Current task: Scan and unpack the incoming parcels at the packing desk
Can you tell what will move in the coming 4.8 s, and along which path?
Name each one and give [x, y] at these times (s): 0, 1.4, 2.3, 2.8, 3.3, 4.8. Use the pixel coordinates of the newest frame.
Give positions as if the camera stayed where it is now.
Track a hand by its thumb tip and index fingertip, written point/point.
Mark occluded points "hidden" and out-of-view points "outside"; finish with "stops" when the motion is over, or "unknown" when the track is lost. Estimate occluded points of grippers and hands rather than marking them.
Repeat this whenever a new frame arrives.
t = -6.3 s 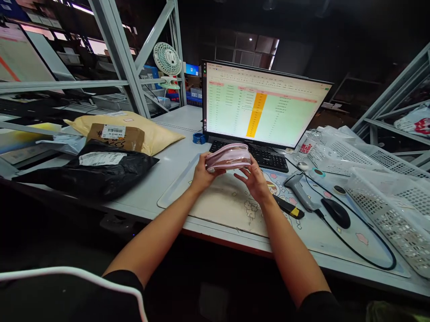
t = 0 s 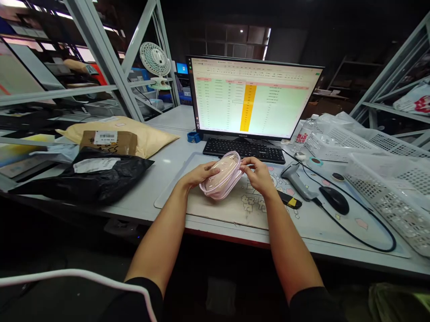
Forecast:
clear zip pouch with pink trim: [222, 175] [232, 170] [225, 163] [213, 166] [203, 169] hidden
beige adhesive bra cups: [221, 174] [232, 171] [227, 165] [275, 143] [253, 161] [211, 238]
left hand: [222, 169]/[225, 166] [211, 159]/[215, 158] [208, 157]/[206, 156] unknown
right hand: [241, 166]/[242, 166] [249, 157]/[249, 165] [243, 171]/[234, 161] [283, 150]/[280, 143] [264, 148]/[249, 136] [261, 233]/[236, 234]

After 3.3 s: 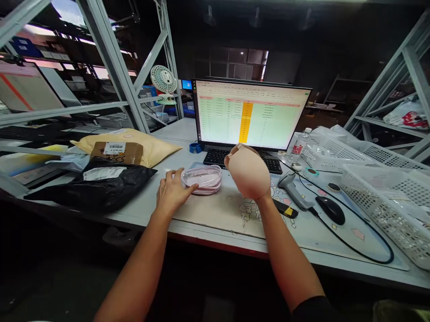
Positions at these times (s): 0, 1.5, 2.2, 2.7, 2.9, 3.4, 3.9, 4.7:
clear zip pouch with pink trim: [203, 179] hidden [206, 180] [212, 183] [216, 185] [216, 185] [223, 205] [210, 186]
beige adhesive bra cups: [248, 172] [210, 238] [245, 165] [229, 179] [216, 184] [216, 183] [223, 202] [210, 182]
left hand: [198, 184]/[185, 166] [178, 284]/[213, 207] [212, 196]/[202, 166] [210, 190]/[201, 174] [211, 189]/[205, 174] [205, 174]/[204, 173] [219, 188]/[226, 181] [198, 171]/[199, 171]
right hand: [257, 160]/[244, 149] [254, 238]/[232, 241] [253, 166]/[260, 159] [234, 176]/[237, 170] [224, 187]/[223, 180] [229, 190]/[225, 182] [225, 195]/[221, 192] [231, 183]/[229, 186]

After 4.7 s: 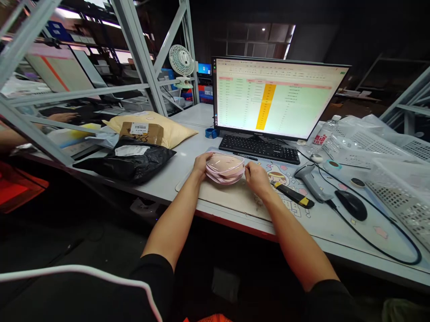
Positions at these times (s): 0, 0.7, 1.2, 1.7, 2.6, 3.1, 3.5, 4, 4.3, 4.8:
clear zip pouch with pink trim: [225, 169] [222, 195] [222, 173] [226, 164] [232, 167] stops
beige adhesive bra cups: [225, 165] [222, 193] [222, 171] [226, 161] [232, 166] stops
left hand: [214, 153]/[215, 154] [234, 179]/[244, 172] [222, 154]/[223, 154] unknown
right hand: [246, 168]/[244, 170] [238, 172]/[237, 176] [241, 169]/[239, 172] [238, 170]/[237, 171] [351, 177]/[346, 170] [349, 171]/[344, 171] [346, 171]/[342, 173] [349, 174]/[351, 169] [337, 162]/[335, 157] [253, 169]/[249, 166]

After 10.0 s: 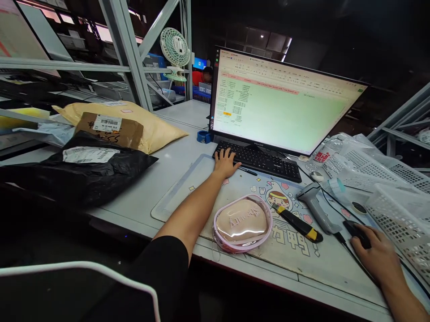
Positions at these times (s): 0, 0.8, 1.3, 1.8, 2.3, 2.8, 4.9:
clear zip pouch with pink trim: [243, 224] [243, 224] [243, 224] [243, 224] [244, 226] [188, 290] hidden
beige adhesive bra cups: [243, 221] [243, 221] [243, 221] [243, 221] [245, 223] [188, 286] hidden
black computer mouse: [357, 233] [354, 232] [351, 228] [345, 224] [356, 233] [361, 231] [404, 273]
left hand: [240, 162]/[234, 155] [241, 163]/[237, 155] [240, 163]/[238, 156] [252, 183]/[248, 167] [235, 246]/[237, 207] outside/[174, 267] [111, 159]/[104, 148]
right hand: [354, 235]/[354, 224] [352, 234]/[352, 224] [350, 231]/[350, 221] [347, 227]/[345, 217] [387, 231]/[374, 219] [366, 239]/[369, 236] outside

